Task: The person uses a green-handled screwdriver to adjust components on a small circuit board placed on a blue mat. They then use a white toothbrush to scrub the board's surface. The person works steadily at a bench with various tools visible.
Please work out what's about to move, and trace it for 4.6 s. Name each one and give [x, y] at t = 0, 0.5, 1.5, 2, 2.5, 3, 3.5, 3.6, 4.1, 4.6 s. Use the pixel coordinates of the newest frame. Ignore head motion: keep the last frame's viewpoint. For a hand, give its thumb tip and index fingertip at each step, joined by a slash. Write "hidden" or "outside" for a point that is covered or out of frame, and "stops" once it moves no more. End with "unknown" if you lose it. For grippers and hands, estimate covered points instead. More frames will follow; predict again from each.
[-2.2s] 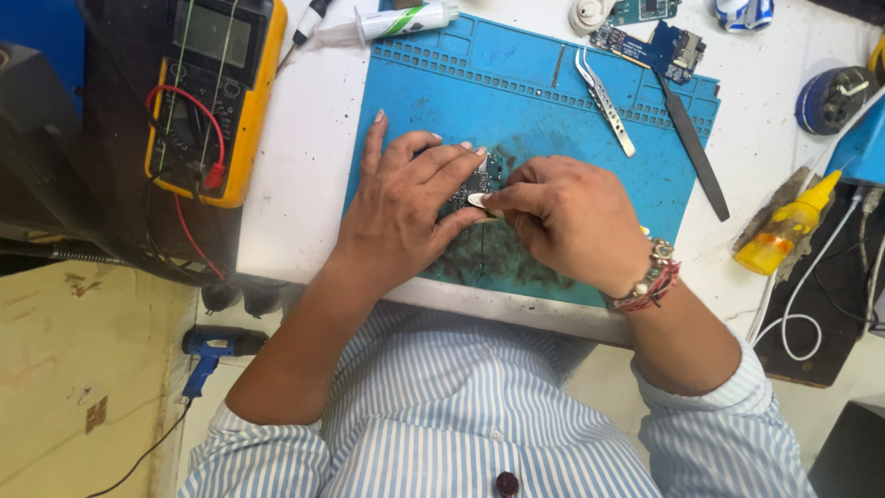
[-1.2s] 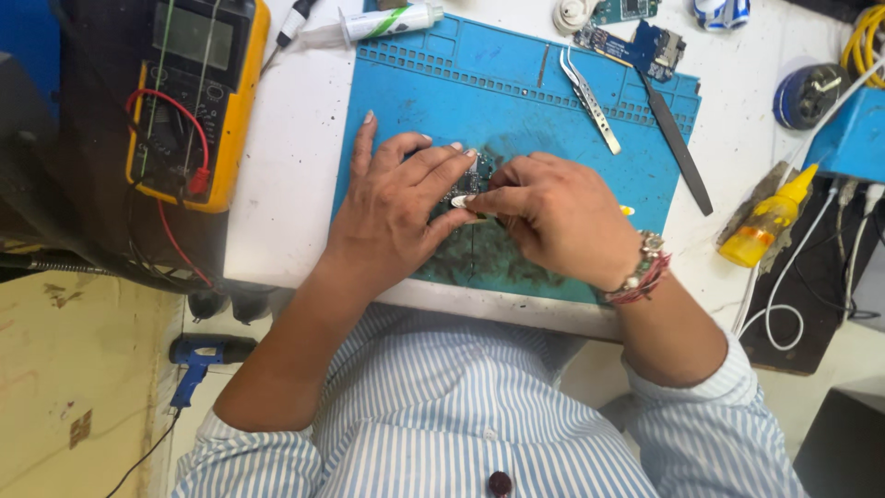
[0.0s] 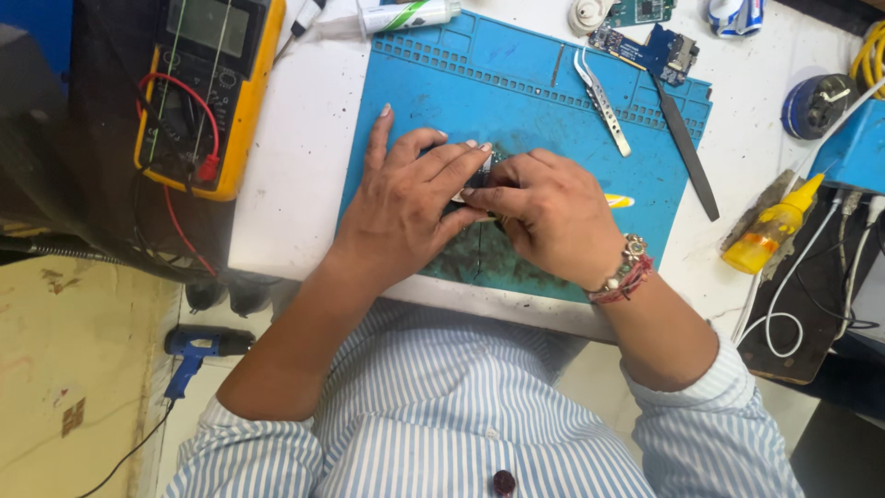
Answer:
white and yellow toothbrush: [543, 198] [545, 196] [564, 205] [570, 202] [565, 221] [555, 215] [563, 219] [552, 217] [558, 215] [569, 214]
right hand: [508, 212]/[474, 198] [511, 215]/[478, 200] [522, 215]/[500, 203] [529, 208]/[512, 194] [527, 223]/[500, 212] [516, 221]/[488, 211] [521, 225]/[496, 213] [514, 225]/[490, 214] [519, 223]/[493, 214] [527, 220]/[496, 210]

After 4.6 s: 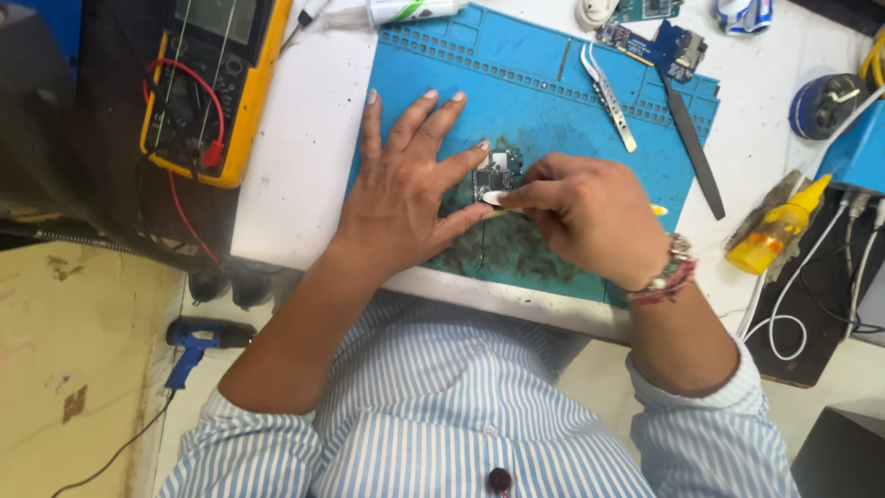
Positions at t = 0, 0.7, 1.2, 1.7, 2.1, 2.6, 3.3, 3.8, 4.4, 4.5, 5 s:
white and yellow toothbrush: [574, 205] [579, 208] [566, 195] [566, 197] [576, 199] [569, 200] [599, 191] [585, 196] [579, 201] [587, 196] [590, 194]
left hand: [488, 217]/[483, 152] [487, 218]/[482, 153] [483, 172]/[471, 42] [453, 135]/[445, 39] [487, 220]/[495, 148] [443, 56]/[417, 3] [500, 213]/[499, 145] [495, 217]/[499, 144] [487, 221]/[495, 144] stops
right hand: [532, 211]/[500, 201] [540, 207]/[513, 202] [518, 201]/[505, 187] [518, 208]/[500, 194] [527, 204]/[511, 191] [522, 209]/[507, 197] [553, 201]/[534, 191] [544, 211]/[521, 201] [535, 212]/[519, 202] [543, 204]/[522, 194] [551, 202]/[529, 192]

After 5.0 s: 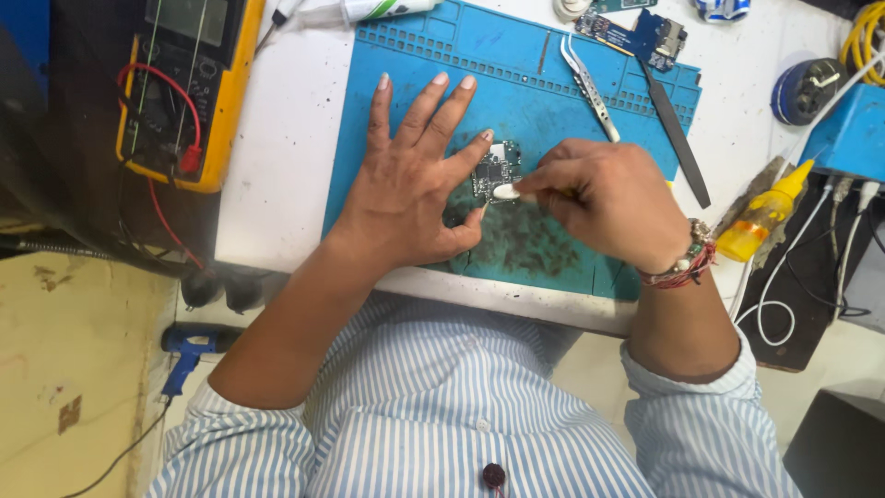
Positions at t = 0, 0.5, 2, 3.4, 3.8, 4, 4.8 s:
white and yellow toothbrush: [582, 188] [584, 191] [568, 194] [610, 196] [690, 107] stops
small dark green circuit board: [496, 170] [498, 170] [484, 185] [486, 181] [485, 180] [486, 179] [489, 171]
curved metal tweezers: [590, 89] [590, 89] [590, 89] [590, 89] [594, 88] [620, 109] [579, 160]
left hand: [479, 215]/[486, 140] [480, 211]/[489, 138] [481, 212]/[485, 160] [481, 209]/[483, 157] [482, 211]/[485, 158] [482, 206]/[486, 146] [483, 199]/[473, 139]
right hand: [544, 197]/[521, 187] [538, 201]/[521, 190] [527, 209]/[510, 198] [569, 209]/[554, 195] [597, 98]/[598, 81] [605, 100]/[601, 90] [543, 160]/[537, 148]

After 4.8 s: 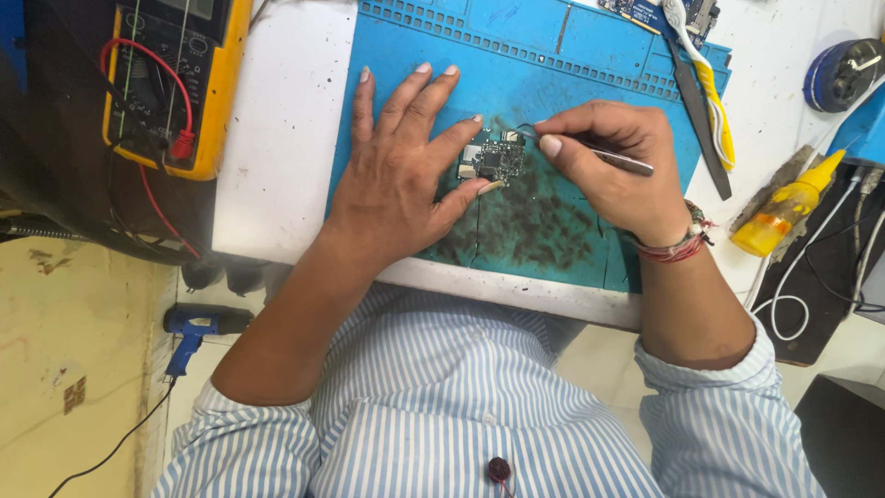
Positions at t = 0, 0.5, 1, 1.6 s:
curved metal tweezers: [588, 148] [563, 164] [566, 167] [570, 162]
left hand: [485, 189]/[475, 125] [477, 162]/[466, 93] unknown
right hand: [549, 147]/[543, 135] [528, 168]/[524, 155] stops

